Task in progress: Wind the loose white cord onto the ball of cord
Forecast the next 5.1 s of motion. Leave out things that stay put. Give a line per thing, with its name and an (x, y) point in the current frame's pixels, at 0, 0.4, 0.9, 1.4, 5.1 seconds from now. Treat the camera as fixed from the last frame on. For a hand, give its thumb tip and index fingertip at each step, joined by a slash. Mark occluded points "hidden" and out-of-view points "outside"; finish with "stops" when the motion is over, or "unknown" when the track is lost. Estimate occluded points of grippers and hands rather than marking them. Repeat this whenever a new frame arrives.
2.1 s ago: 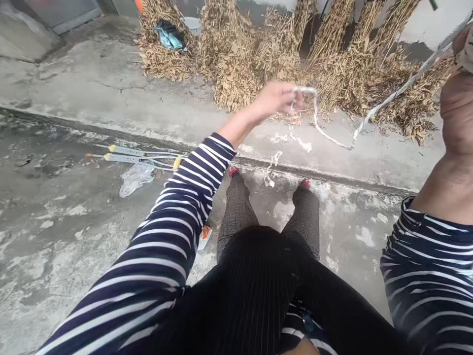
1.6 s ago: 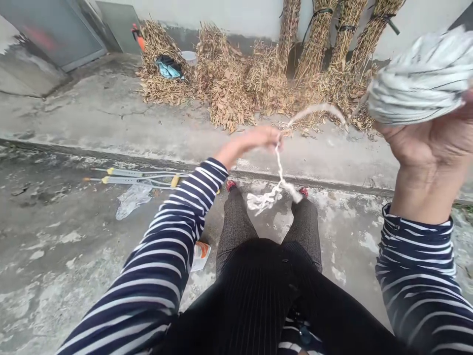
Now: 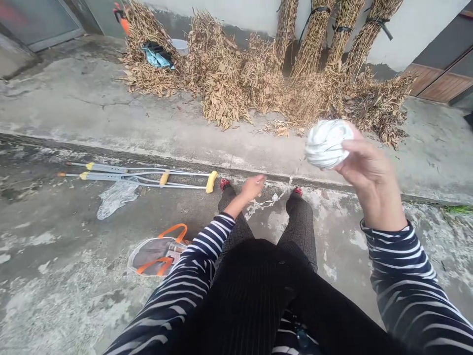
ball of white cord: (330, 144) (311, 156) (316, 144) (282, 174) (423, 167)
loose white cord: (273, 197) (274, 195) (277, 195) (271, 198) (302, 108)
left hand: (267, 183)/(271, 182) (293, 167)/(293, 172) (284, 193)/(284, 193) (279, 180)/(278, 187) unknown
right hand: (335, 146)/(332, 124) (317, 154)/(313, 144) (312, 144)/(323, 130) (276, 181)/(282, 166) (422, 180)/(421, 130)

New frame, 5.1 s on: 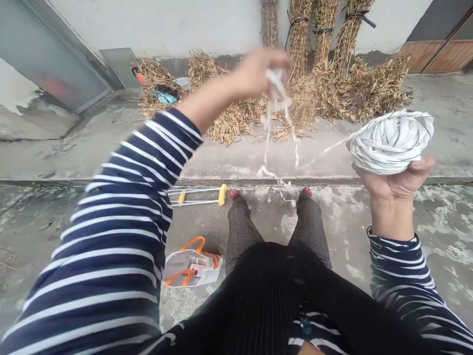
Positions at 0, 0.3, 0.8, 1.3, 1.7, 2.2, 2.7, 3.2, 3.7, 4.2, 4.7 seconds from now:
ball of white cord: (391, 143) (376, 147) (331, 157) (326, 173) (311, 178) (311, 185) (308, 182) (321, 189) (319, 184) (311, 192) (301, 193)
loose white cord: (273, 113) (273, 159) (279, 194) (275, 185) (273, 197) (271, 190) (271, 199) (268, 196) (273, 199) (274, 198) (267, 193)
right hand: (391, 155)/(382, 110) (377, 157)/(366, 115) (338, 164)/(328, 139) (334, 175)/(314, 157) (318, 181)/(300, 165) (321, 186)/(300, 170) (317, 184)/(298, 169) (327, 191)/(305, 177) (326, 185)/(306, 171) (318, 191)/(304, 183) (307, 202)/(294, 184)

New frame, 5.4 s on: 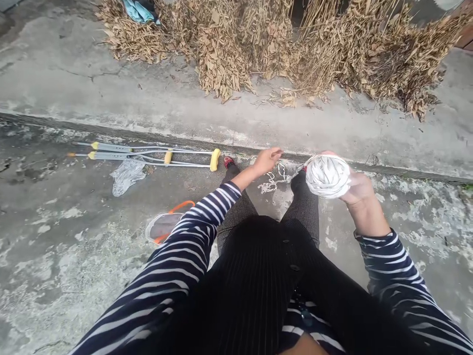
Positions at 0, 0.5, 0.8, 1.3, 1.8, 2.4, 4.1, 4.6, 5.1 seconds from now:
ball of white cord: (328, 176) (319, 174) (323, 174) (350, 147) (314, 153) (306, 163) (436, 176) (407, 157) (425, 160)
loose white cord: (276, 176) (275, 174) (274, 173) (277, 176) (280, 180) (266, 144) (274, 166) outside (307, 23)
left hand: (286, 157)/(288, 157) (299, 167)/(306, 158) (280, 150)/(278, 160) (274, 175)/(274, 178) (303, 154)/(304, 144) (272, 95)/(272, 107) (255, 149)/(255, 153) unknown
right hand: (338, 180)/(318, 156) (330, 175)/(313, 163) (334, 185)/(315, 150) (363, 161)/(339, 114) (320, 160)/(310, 134) (307, 182)/(301, 127) (417, 198)/outside (390, 173)/(436, 146) (408, 175)/(448, 146)

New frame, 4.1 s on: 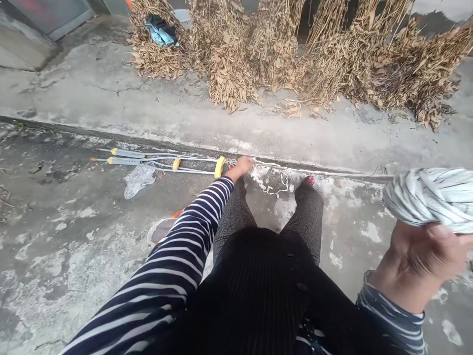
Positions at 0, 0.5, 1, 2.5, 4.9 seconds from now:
ball of white cord: (432, 198) (401, 175) (420, 180) (406, 167) (338, 194)
loose white cord: (270, 177) outside (291, 49) (269, 157) (248, 140)
right hand: (411, 221)/outside (382, 191)/(433, 165) (402, 195)/(445, 166) (403, 172)/(394, 128) (344, 204)/(338, 175)

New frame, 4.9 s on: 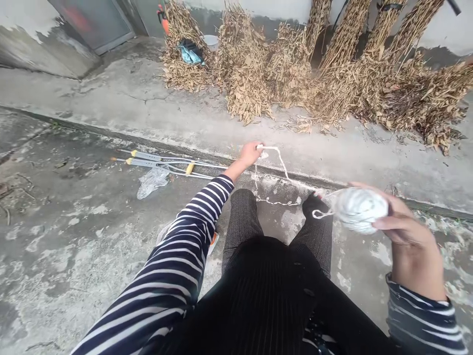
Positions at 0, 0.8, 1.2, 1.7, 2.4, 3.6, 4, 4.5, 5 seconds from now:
ball of white cord: (359, 209) (320, 199) (341, 199) (377, 195) (359, 192) (381, 199) (368, 204) (354, 201) (401, 218)
loose white cord: (272, 153) (296, 185) (280, 159) (246, 150) (290, 188) (283, 123) (313, 158) (298, 188) (275, 136)
right hand: (367, 220)/(358, 191) (323, 207)/(316, 186) (346, 204)/(337, 188) (381, 200)/(364, 180) (366, 200)/(352, 174) (370, 206)/(369, 187) (363, 204)/(365, 184) (363, 208)/(345, 183) (414, 224)/(391, 192)

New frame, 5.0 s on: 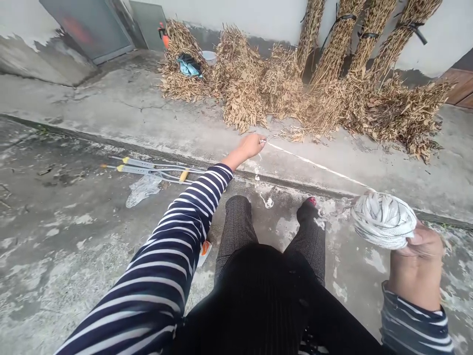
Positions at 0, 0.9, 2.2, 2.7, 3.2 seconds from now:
ball of white cord: (384, 220) (348, 201) hidden hidden (427, 195)
loose white cord: (268, 145) (288, 131) hidden (253, 110) (272, 104)
left hand: (262, 145)/(265, 146) (283, 108)/(281, 118) unknown
right hand: (395, 225)/(374, 196) (348, 207)/(345, 193) unknown

